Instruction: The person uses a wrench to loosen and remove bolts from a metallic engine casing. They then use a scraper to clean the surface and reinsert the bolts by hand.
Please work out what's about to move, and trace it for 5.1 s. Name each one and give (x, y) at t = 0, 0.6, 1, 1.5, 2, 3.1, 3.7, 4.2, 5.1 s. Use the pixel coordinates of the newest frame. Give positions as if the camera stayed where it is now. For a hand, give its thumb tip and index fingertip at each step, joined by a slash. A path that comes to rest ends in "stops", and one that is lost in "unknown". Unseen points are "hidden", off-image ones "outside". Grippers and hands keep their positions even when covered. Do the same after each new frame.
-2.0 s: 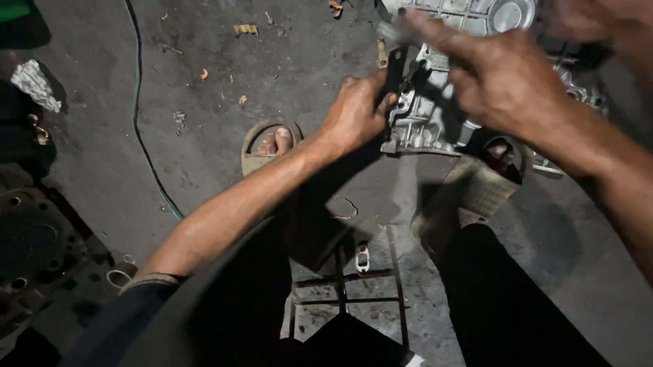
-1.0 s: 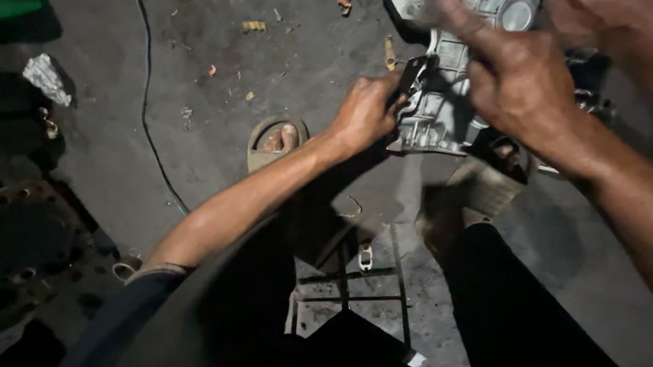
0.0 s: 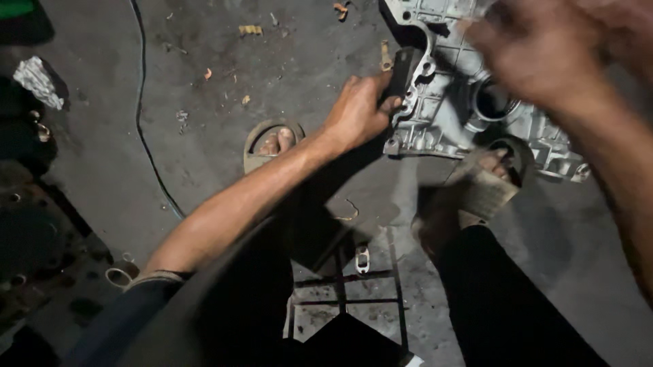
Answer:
silver open-ended wrench: (426, 35) (419, 34) (413, 54) (425, 38) (461, 33) (429, 61) (459, 58) (520, 117) outside
flat black scraper blade: (399, 77) (386, 75) (392, 79) (399, 78) (383, 68) (399, 81) (392, 72) (355, 67) (305, 84)
left hand: (394, 99)/(393, 82) (396, 94)/(389, 83) (398, 98)/(392, 87) (398, 101)/(391, 93) (397, 90)/(376, 98) (406, 91)/(394, 93) (402, 92)/(395, 84) (372, 81)/(359, 86) (322, 94)/(321, 92)
right hand: (460, 22)/outside (457, 74)/(433, 31) (436, 94)/(403, 49) (418, 74)/(405, 47) (462, 51)/(463, 19) (446, 93)/(423, 61) (456, 72)/(450, 42) (509, 120)/(527, 92) outside

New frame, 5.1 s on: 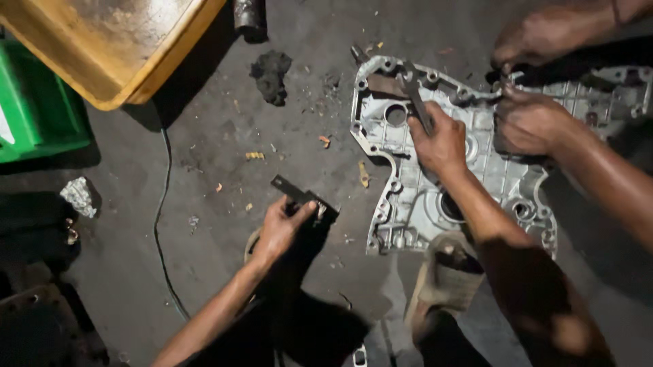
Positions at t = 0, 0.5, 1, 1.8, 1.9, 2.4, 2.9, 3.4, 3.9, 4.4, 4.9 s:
silver open-ended wrench: (422, 112) (385, 81) (312, 163) (284, 163) stops
flat black scraper blade: (299, 197) (283, 191) (308, 222) (362, 129) (370, 133) (377, 142) (376, 141) (379, 145) (379, 149) (381, 132) (385, 138)
silver engine casing cover: (471, 158) (471, 158) (471, 158) (468, 144) (476, 153) (484, 150) (481, 148) (489, 152) (487, 150) (488, 140) (488, 150)
brown flat strip: (386, 86) (364, 104) (267, 128) (249, 134) stops
left hand: (312, 205)/(312, 201) (299, 199)/(303, 202) (310, 214)/(316, 216) (319, 174)/(337, 178) (326, 185)/(340, 189) (374, 239)/(371, 230) (378, 237)/(377, 233) (382, 239)/(382, 235) (382, 230)/(375, 222) (382, 239)/(382, 237) (379, 244)/(376, 240)
right hand: (408, 120)/(416, 108) (353, 108)/(363, 108) (321, 193)/(314, 152) (366, 138)/(371, 120) (363, 142)/(369, 129) (366, 141)/(373, 141) (365, 142)/(374, 142) (366, 142)/(374, 143) (367, 138)/(376, 140) (369, 141)/(378, 141) (374, 141)/(379, 144)

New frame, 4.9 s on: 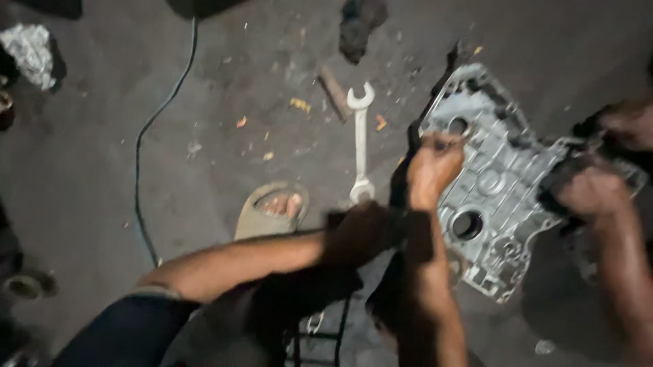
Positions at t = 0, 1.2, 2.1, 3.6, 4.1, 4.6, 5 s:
flat black scraper blade: (439, 144) (435, 145) (430, 158) (442, 141) (438, 143) (433, 149) (445, 129)
left hand: (393, 239)/(389, 233) (398, 236)/(393, 233) (401, 233)/(404, 222) (401, 238)/(397, 233) (401, 230)/(391, 230) (400, 231)/(396, 225) (396, 243)/(391, 238)

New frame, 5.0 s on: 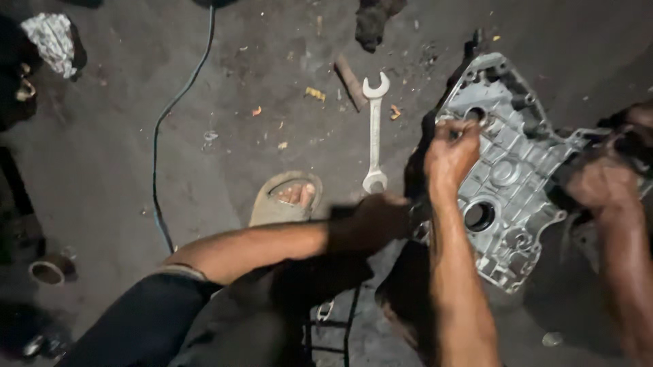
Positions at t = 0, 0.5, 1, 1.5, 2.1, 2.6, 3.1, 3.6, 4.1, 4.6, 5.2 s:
flat black scraper blade: (454, 131) (450, 130) (452, 136) (449, 139) (450, 130) (442, 137) (465, 111) (465, 108) (455, 114) (461, 105) (475, 120)
silver engine casing cover: (510, 173) (508, 176) (505, 184) (503, 184) (505, 183) (504, 185) (510, 179) (507, 184) (502, 182) (503, 179) (510, 180)
left hand: (404, 244)/(399, 238) (407, 236)/(406, 230) (405, 236)/(397, 229) (402, 235)/(400, 229) (403, 238)/(403, 228) (399, 236)/(399, 232) (398, 238)/(399, 238) (398, 241)/(399, 238) (399, 237)/(400, 231) (401, 232)/(400, 222) (399, 241)/(395, 235)
right hand: (438, 137)/(444, 140) (435, 134)/(440, 137) (441, 132)/(444, 134) (446, 123)/(448, 125) (441, 128)/(445, 128) (442, 123)/(447, 122) (448, 119)/(452, 120) (452, 111)/(455, 113) (453, 95)/(460, 100) (455, 99)/(460, 103) (493, 117)/(492, 94)

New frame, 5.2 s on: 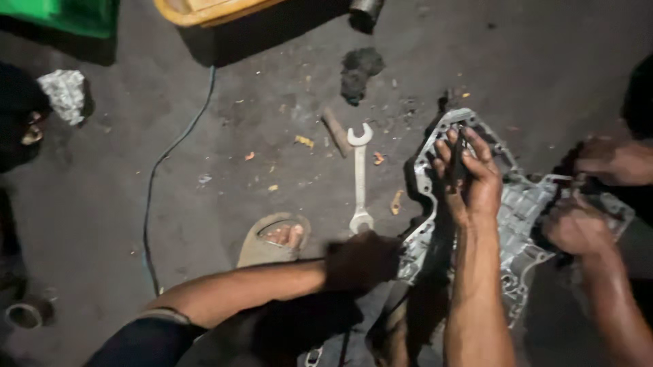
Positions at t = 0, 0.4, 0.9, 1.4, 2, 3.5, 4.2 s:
flat black scraper blade: (456, 158) (477, 140) (498, 114) (511, 117) (482, 127) (479, 112) (472, 116)
left hand: (389, 274)/(385, 268) (397, 267)/(403, 259) (395, 264)/(402, 239) (396, 266)/(408, 244) (396, 269)/(398, 255) (401, 261)/(412, 246) (402, 267)/(409, 239)
right hand: (472, 156)/(470, 135) (470, 145)/(464, 132) (468, 118)/(477, 131) (468, 116)/(470, 122) (467, 119)/(473, 124) (465, 116)/(473, 119) (459, 119)/(468, 125)

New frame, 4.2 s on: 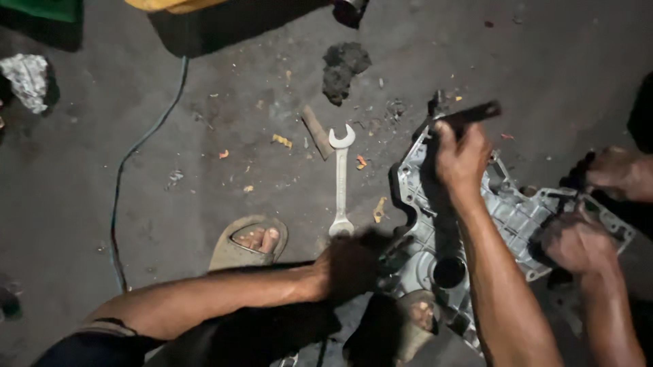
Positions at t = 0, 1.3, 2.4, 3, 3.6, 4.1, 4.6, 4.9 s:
silver open-ended wrench: (342, 181) (342, 181) (342, 181) (348, 186) (350, 189) (495, 154) (528, 158) (508, 155)
flat black scraper blade: (466, 117) (451, 135) (351, 183) (322, 165) (329, 118) (433, 116) (451, 112) (446, 114)
left hand: (382, 276)/(392, 247) (377, 272)/(376, 258) (353, 197)/(359, 178) (325, 165)/(321, 160) (338, 132)/(338, 111) (426, 131)/(431, 90) (442, 129)/(453, 109) (436, 127)/(449, 102)
right hand: (451, 119)/(461, 127) (430, 142)/(439, 147) (356, 202)/(367, 205) (331, 200)/(355, 194) (344, 199)/(357, 184) (475, 162)/(501, 125) (498, 154)/(516, 113) (491, 153)/(508, 112)

